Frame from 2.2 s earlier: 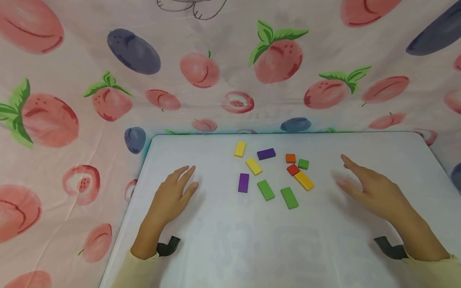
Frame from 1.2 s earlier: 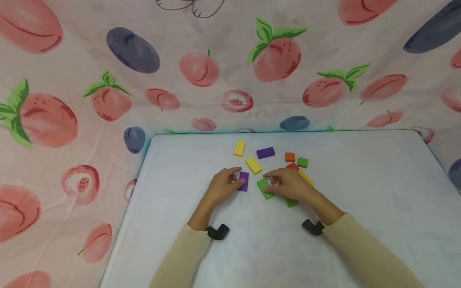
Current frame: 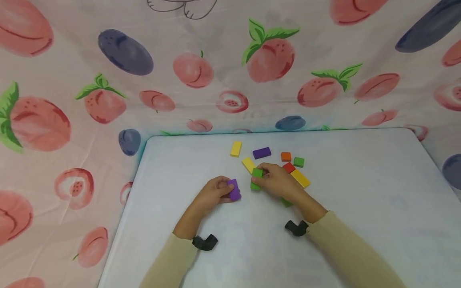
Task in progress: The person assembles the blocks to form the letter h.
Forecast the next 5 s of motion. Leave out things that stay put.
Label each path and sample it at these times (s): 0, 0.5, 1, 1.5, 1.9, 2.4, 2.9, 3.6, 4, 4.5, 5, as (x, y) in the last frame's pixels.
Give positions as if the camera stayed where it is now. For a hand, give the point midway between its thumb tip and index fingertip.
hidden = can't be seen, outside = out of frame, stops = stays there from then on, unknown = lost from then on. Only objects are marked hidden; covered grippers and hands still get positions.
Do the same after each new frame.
purple rectangular block: (234, 190) (231, 192) (230, 185) (233, 190) (235, 194) (237, 201) stops
green rectangular block: (256, 179) (239, 172) (237, 168) (237, 168) (236, 172) (237, 178) (239, 179) stops
left hand: (235, 185) (231, 187) (232, 180) (233, 183) (235, 188) (236, 195) (237, 194) stops
right hand: (253, 176) (237, 170) (237, 163) (239, 164) (238, 167) (240, 173) (241, 175) (240, 176) stops

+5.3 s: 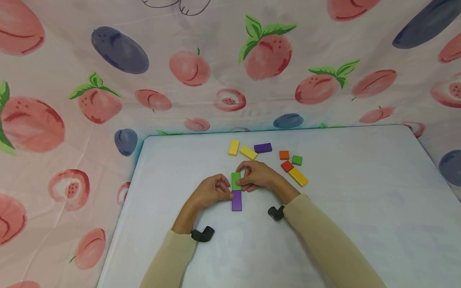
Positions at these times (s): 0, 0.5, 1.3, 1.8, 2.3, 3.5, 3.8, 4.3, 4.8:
right hand: (237, 179) (238, 179) (238, 179) (240, 173) (241, 172) (239, 177) (239, 177) (239, 176) (241, 155)

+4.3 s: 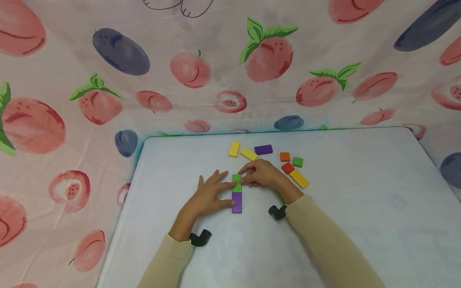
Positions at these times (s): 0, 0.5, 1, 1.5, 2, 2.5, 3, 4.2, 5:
yellow rectangular block: (234, 149) (234, 149) (234, 149) (234, 149) (234, 149) (234, 150) (235, 151) (237, 162) (237, 166)
right hand: (240, 177) (242, 157) (240, 145) (238, 146) (238, 147) (238, 148) (238, 147) (240, 159) (240, 161)

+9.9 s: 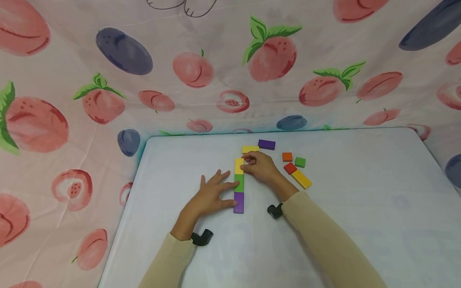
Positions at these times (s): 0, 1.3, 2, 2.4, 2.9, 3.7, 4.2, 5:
right hand: (242, 162) (243, 162) (246, 152) (253, 143) (254, 145) (253, 152) (253, 154) (249, 145)

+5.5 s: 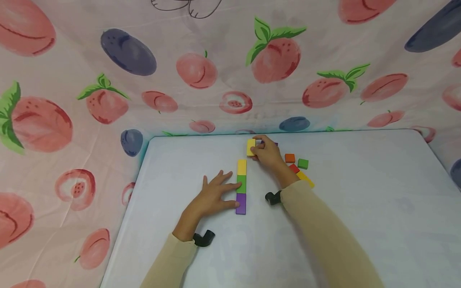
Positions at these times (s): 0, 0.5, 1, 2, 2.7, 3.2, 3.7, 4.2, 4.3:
yellow rectangular block: (251, 147) (247, 148) (246, 149) (245, 149) stops

